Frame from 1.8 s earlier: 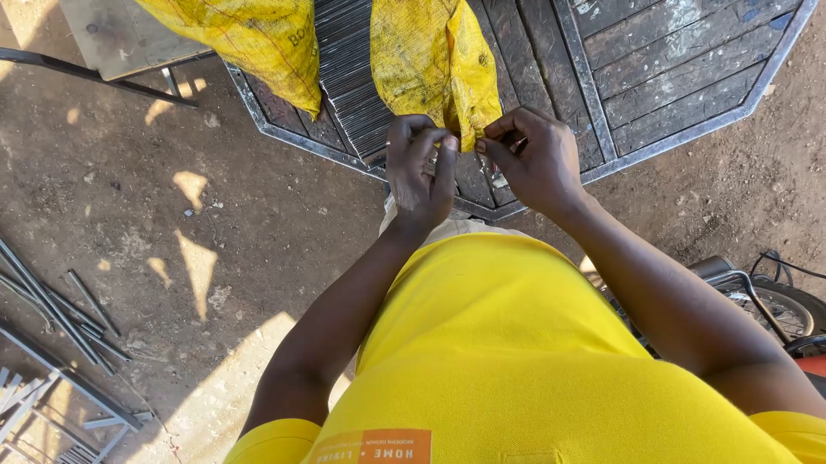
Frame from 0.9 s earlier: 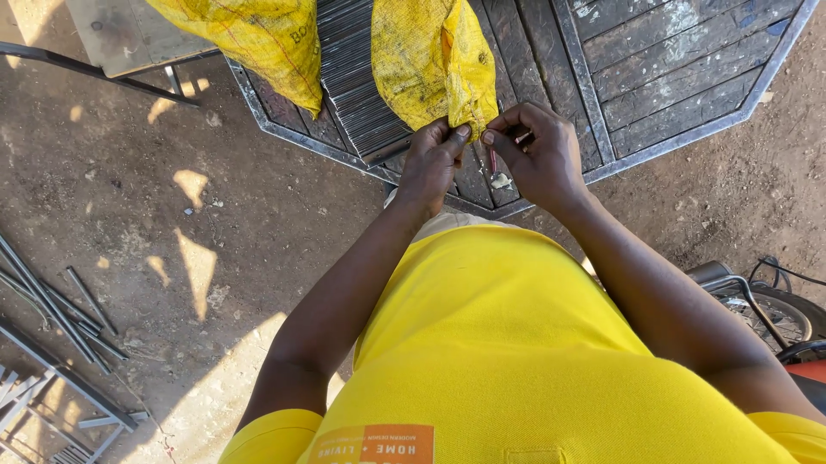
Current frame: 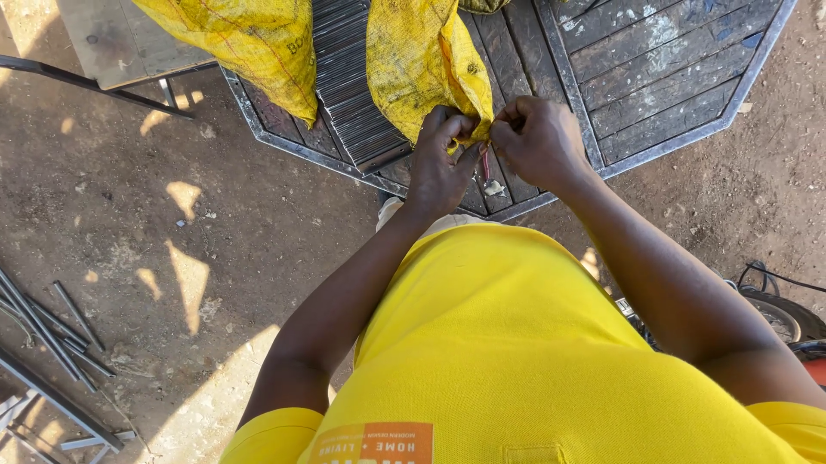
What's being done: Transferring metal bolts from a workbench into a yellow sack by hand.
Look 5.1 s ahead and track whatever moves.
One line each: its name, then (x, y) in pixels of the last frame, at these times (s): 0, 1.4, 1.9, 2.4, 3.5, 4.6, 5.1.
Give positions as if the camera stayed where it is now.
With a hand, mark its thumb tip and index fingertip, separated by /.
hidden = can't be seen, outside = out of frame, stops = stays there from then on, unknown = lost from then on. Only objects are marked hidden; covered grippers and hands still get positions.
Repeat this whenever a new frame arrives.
yellow woven sack: (426, 67) (413, 33) (412, 29) (423, 32) (426, 31) (426, 31) (422, 23)
left hand: (485, 141)/(478, 138) (499, 64)/(485, 75) (502, 56)/(488, 60) (479, 82)/(482, 74) (471, 86)/(469, 88) (469, 78)/(464, 81) (473, 72)/(476, 70)
right hand: (500, 127)/(500, 129) (479, 97)/(490, 96) (486, 102)/(486, 99) (488, 103)/(490, 98) (488, 97)/(489, 96) (486, 86)/(485, 94) (487, 79)/(488, 91)

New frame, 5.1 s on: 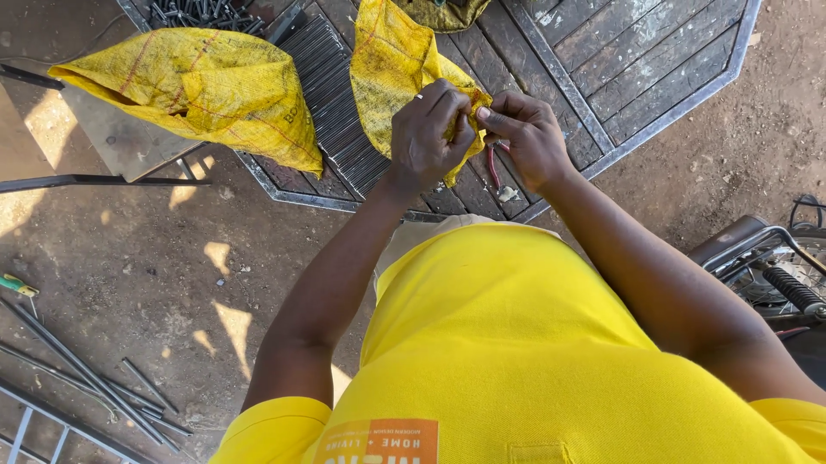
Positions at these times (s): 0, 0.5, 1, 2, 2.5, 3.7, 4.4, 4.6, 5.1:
yellow woven sack: (405, 80) (406, 78) (416, 82) (400, 90) (396, 95) (399, 99) (421, 109) (411, 110) (410, 104)
left hand: (463, 114)/(467, 111) (459, 121)/(465, 115) (487, 147)/(484, 150) (462, 124)/(452, 114) (453, 134)/(450, 137) (442, 124)/(444, 127) (364, 108)/(369, 112) (430, 109)/(413, 98) (411, 103)/(409, 108)
right hand: (478, 113)/(482, 124) (480, 111)/(482, 114) (511, 85)/(504, 92) (474, 112)/(477, 75) (469, 124)/(461, 115) (453, 103)/(450, 99) (469, 113)/(468, 106) (453, 116)/(453, 107) (441, 95)/(445, 105)

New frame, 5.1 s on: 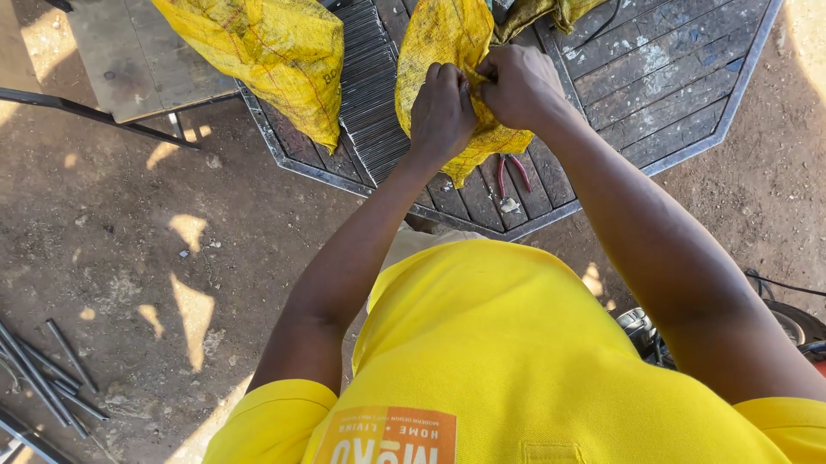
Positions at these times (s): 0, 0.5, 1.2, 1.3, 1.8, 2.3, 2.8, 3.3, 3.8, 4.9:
thin yellow thread: hidden (424, 59) (437, 53) (439, 53) (447, 49) hidden hidden hidden (420, 5) hidden
left hand: (464, 85)/(460, 89) (390, 50)/(401, 47) (458, 61)/(459, 70) (453, 63)/(454, 61) (411, 31)/(415, 33) (453, 56)/(451, 57) outside/(381, 4) (434, 20)/(416, 1) outside outside
right hand: (492, 83)/(495, 93) (491, 96)/(495, 90) (481, 73)/(488, 77) (478, 69)/(489, 72) (470, 58)/(481, 47) (457, 40)/(479, 48) (463, 39)/(471, 33) (461, 29)/(459, 23) (447, 19)/(452, 14) (465, 9)/outside

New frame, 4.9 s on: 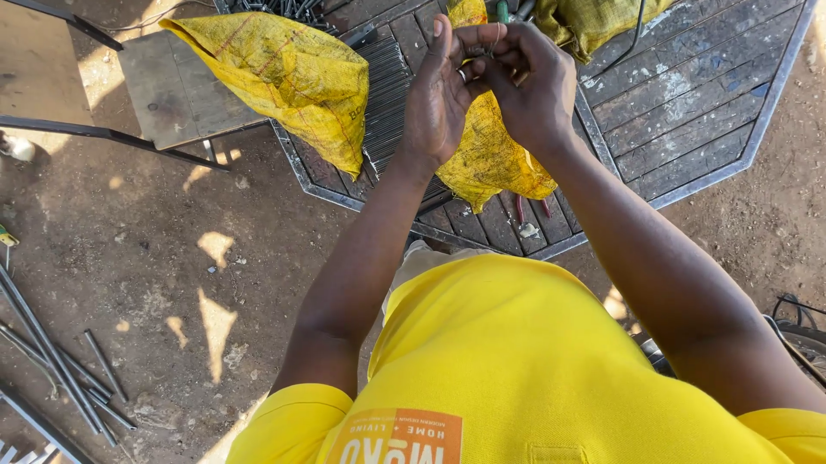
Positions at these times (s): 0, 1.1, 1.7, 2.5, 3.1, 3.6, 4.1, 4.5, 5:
yellow woven sack: (485, 135) (499, 126) (465, 122) (493, 114) (476, 131) stops
left hand: (439, 34)/(497, 30) (463, 63)/(468, 53) (411, 95)/(424, 105) (462, 173)/(474, 168) (516, 131)/(491, 75) (509, 125)/(502, 95) (506, 132)/(502, 115) (468, 126)/(470, 124) (454, 109)/(451, 105)
right hand: (482, 62)/(491, 47) (801, 142)/(822, 132) (474, 123)/(491, 104) (600, 58)/(605, 58) (615, 89)/(619, 92) (494, 141)/(496, 139) (484, 175)/(485, 176) (515, 123)/(517, 127) (480, 105)/(478, 107)

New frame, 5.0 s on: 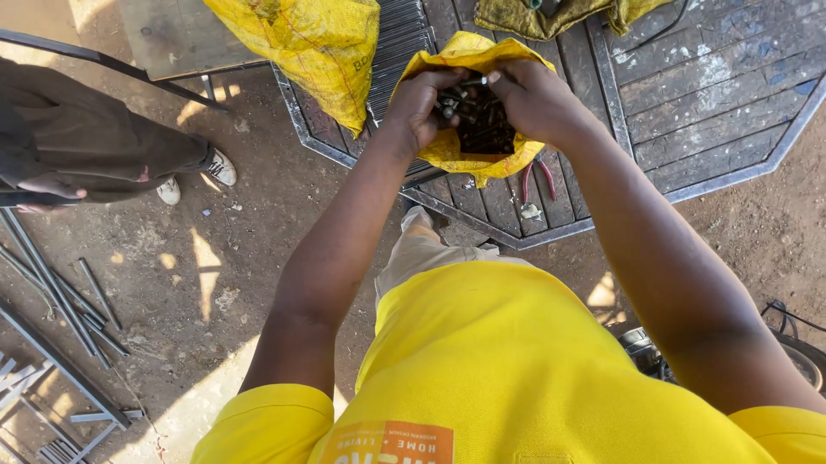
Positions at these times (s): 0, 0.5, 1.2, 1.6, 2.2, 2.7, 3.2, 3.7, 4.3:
handful of metal bolts: (457, 101) (473, 96) (482, 102) (484, 100) (480, 94) (474, 97) (459, 117) (457, 128) (462, 128)
left hand: (466, 76)/(463, 71) (454, 55)/(477, 60) (481, 53)/(495, 72) (489, 49)/(497, 69) (466, 45)/(469, 58) (477, 58)/(479, 67) (476, 75)/(460, 87) (454, 95)/(449, 102) (456, 90)/(456, 96)
right hand: (493, 76)/(491, 78) (494, 73)/(487, 76) (492, 75)/(490, 79) (487, 77)/(489, 81) (491, 68)/(488, 72) (504, 65)/(484, 72) (497, 134)/(495, 105) (474, 113)/(455, 103) (457, 87)/(471, 107)

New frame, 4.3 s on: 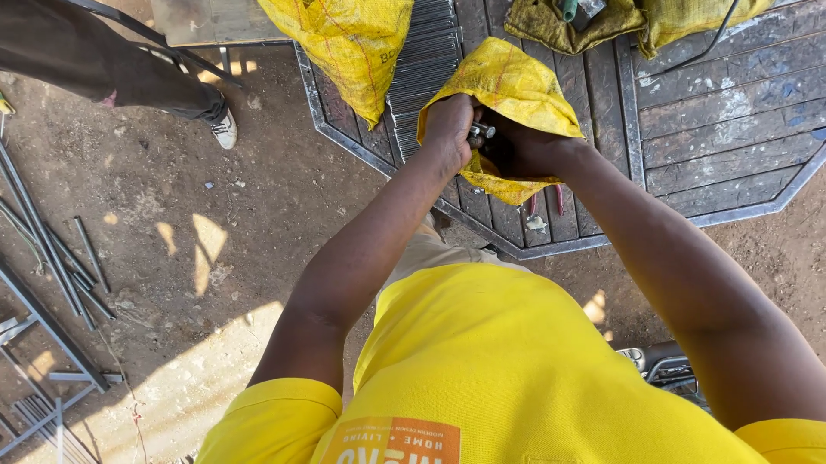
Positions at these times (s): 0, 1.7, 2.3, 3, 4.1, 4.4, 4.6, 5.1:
handful of metal bolts: (479, 133) (485, 127) (511, 123) (512, 127) (542, 113) (562, 105) (563, 66) outside
left hand: (478, 95)/(477, 100) (478, 101)/(477, 95) (496, 88)/(486, 92) (494, 89)/(497, 89) (519, 61)/(536, 57) (553, 77)/(542, 47) (559, 45)/(540, 5) outside
right hand: (482, 93)/(492, 115) (503, 129)/(512, 96) (535, 100)/(526, 99) (534, 98)/(515, 95) (560, 83)/(541, 71) (567, 78)/(545, 64) (578, 26)/(555, 17) outside

